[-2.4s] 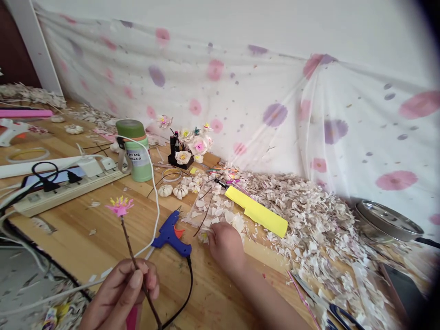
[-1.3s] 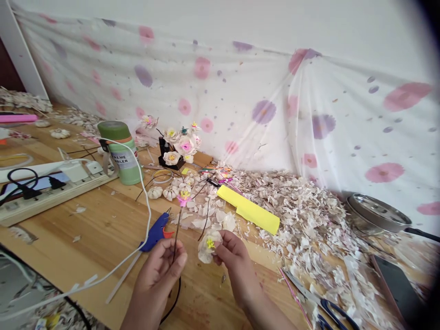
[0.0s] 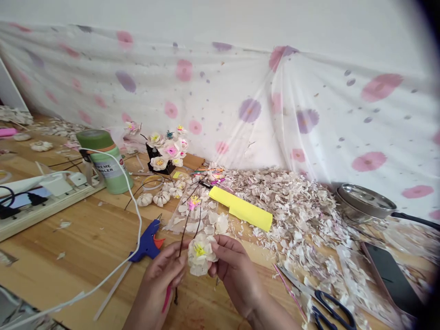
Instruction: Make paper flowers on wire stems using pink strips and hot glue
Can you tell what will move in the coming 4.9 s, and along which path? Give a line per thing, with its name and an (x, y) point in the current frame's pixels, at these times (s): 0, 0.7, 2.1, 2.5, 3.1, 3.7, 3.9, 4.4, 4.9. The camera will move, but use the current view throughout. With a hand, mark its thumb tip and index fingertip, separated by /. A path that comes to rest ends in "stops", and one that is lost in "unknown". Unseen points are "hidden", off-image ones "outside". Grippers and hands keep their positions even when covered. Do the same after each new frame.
brown wire stem with pink and yellow paper tip: (183, 238) (193, 231) (189, 225) (182, 211) (205, 227) (212, 237) (213, 241) (221, 256) (204, 239)
white flower head with yellow center: (200, 254) (201, 249) (228, 245) stops
scissors with dark blue handles: (311, 293) (311, 293) hidden hidden (242, 292) (241, 275) (241, 277) (245, 299) (275, 284)
left hand: (187, 254)/(187, 242) (204, 259)/(204, 255) (200, 234)/(195, 233) (195, 219)/(191, 228) (212, 235)/(210, 235) (218, 246)/(219, 249) (217, 247)/(219, 254) (222, 267)/(218, 281) (212, 251)/(210, 252)

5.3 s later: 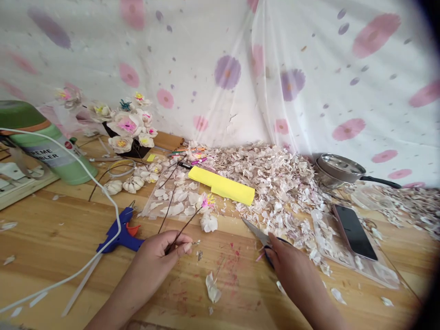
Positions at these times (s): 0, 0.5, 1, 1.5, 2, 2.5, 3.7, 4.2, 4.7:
brown wire stem with pink and yellow paper tip: (183, 229) (178, 242) (148, 241) (164, 222) (176, 217) (179, 216) (172, 216) (158, 219) (132, 206)
white flower head with yellow center: (209, 223) (209, 223) (209, 223) (206, 223) (191, 229) (191, 231) (183, 235) (177, 232) (153, 216)
left hand: (190, 243)/(190, 245) (189, 252)/(188, 261) (161, 257)/(162, 262) (177, 232)/(179, 232) (187, 226)/(187, 215) (187, 229)/(190, 217) (181, 231)/(183, 218) (173, 232)/(172, 230) (151, 207)/(150, 208)
right hand: (273, 248)/(269, 242) (209, 292)/(207, 256) unknown

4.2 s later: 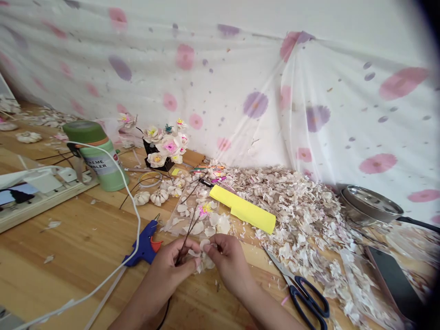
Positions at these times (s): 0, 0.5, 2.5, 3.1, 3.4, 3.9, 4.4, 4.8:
brown wire stem with pink and yellow paper tip: (186, 240) (165, 223) (160, 211) (159, 210) (155, 210) (155, 212) (160, 211) (162, 212)
white flower head with yellow center: (203, 257) (182, 235) (170, 223) (169, 222) (167, 220) (168, 224) (172, 224) (173, 228)
left hand: (200, 257)/(198, 254) (183, 227)/(178, 227) (175, 218)/(171, 221) (171, 217)/(169, 219) (169, 214)/(168, 217) (168, 215)/(166, 215) (173, 218)/(170, 219) (173, 222)/(170, 223)
right hand: (205, 245)/(209, 258) (189, 213)/(190, 213) (168, 212)/(175, 221) (184, 199)/(186, 207) (190, 196)/(188, 198) (171, 217)/(168, 218) (176, 216)/(174, 219) (173, 213)/(176, 222)

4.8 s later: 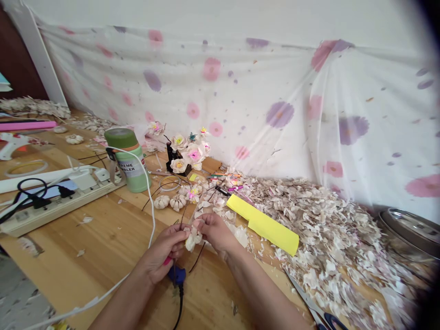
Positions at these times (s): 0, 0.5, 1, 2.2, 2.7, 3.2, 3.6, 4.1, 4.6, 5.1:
brown wire stem with pink and yellow paper tip: (182, 220) (174, 218) (177, 217) (176, 220) (174, 220) (177, 219) (179, 219) (182, 220) (185, 220) (173, 217)
white flower head with yellow center: (193, 238) (188, 225) (191, 230) (193, 231) (192, 231) (191, 231) (189, 233) (193, 235) (193, 240) (187, 227)
left hand: (193, 232)/(189, 232) (187, 224)/(183, 222) (189, 226)/(187, 221) (193, 225)/(190, 220) (191, 224)/(187, 220) (190, 225)/(188, 222) (194, 225)/(190, 223) (195, 231)/(191, 231) (196, 235)/(193, 235) (187, 225)/(187, 221)
right hand: (192, 221)/(195, 231) (204, 202)/(203, 211) (198, 216)/(195, 221) (196, 223)/(194, 223) (194, 221)/(192, 219) (196, 223)/(190, 224) (194, 227)/(189, 227) (197, 228)/(192, 233) (204, 230)/(198, 238) (209, 206)/(204, 209)

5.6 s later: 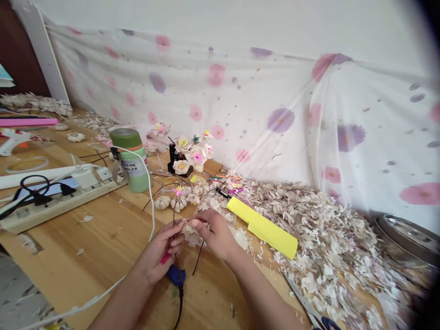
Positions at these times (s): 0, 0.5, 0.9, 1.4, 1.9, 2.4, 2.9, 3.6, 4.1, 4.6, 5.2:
brown wire stem with pink and yellow paper tip: (174, 218) (179, 217) (179, 218) (179, 218) (179, 218) (168, 220) (171, 216) (177, 217) (180, 217) stops
white flower head with yellow center: (189, 230) (191, 230) (191, 235) (194, 237) (194, 236) (186, 221) (189, 223) (193, 228) (191, 228) (191, 229) (194, 230)
left hand: (184, 225)/(185, 222) (186, 225)/(188, 224) (192, 226)/(189, 228) (194, 228)/(190, 230) (193, 229)/(188, 231) (185, 220)/(179, 223) (189, 224)/(186, 221) (193, 225)/(189, 226) (193, 228)/(189, 227) (192, 233)/(189, 229) (193, 232)/(189, 227)
right hand: (192, 220)/(191, 223) (198, 221)/(193, 229) (192, 229)/(191, 230) (195, 227)/(192, 231) (203, 222)/(197, 227) (193, 215)/(190, 226) (191, 226)/(190, 223) (196, 225)/(192, 227) (196, 228)/(192, 229) (193, 234)/(194, 234) (200, 228)/(196, 230)

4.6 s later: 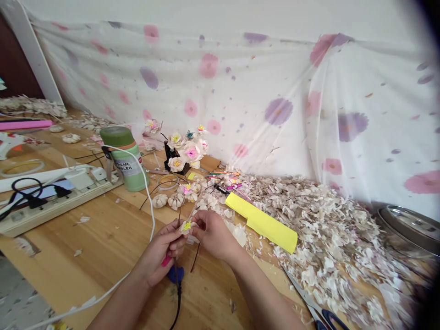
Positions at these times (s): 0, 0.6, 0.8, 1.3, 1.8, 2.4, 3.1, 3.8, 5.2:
brown wire stem with pink and yellow paper tip: (179, 216) (178, 217) (175, 215) (175, 217) (175, 217) (170, 219) (166, 218) stops
white flower head with yellow center: (187, 227) (190, 228) (191, 230) (183, 232) (187, 235) (180, 226) (181, 224) (179, 223) (183, 228)
left hand: (188, 231)/(185, 227) (189, 230)/(185, 225) (189, 228)/(186, 221) (188, 226)/(183, 225) (189, 229)/(186, 226) (179, 228)/(177, 220) (182, 222)/(177, 224) stops
right hand: (189, 232)/(190, 232) (196, 225)/(192, 228) (194, 223)/(189, 224) (191, 225)/(183, 230) (192, 226)/(191, 230) (197, 205)/(192, 210) (184, 226)/(182, 231) (196, 215)/(191, 222) (185, 217)/(184, 215)

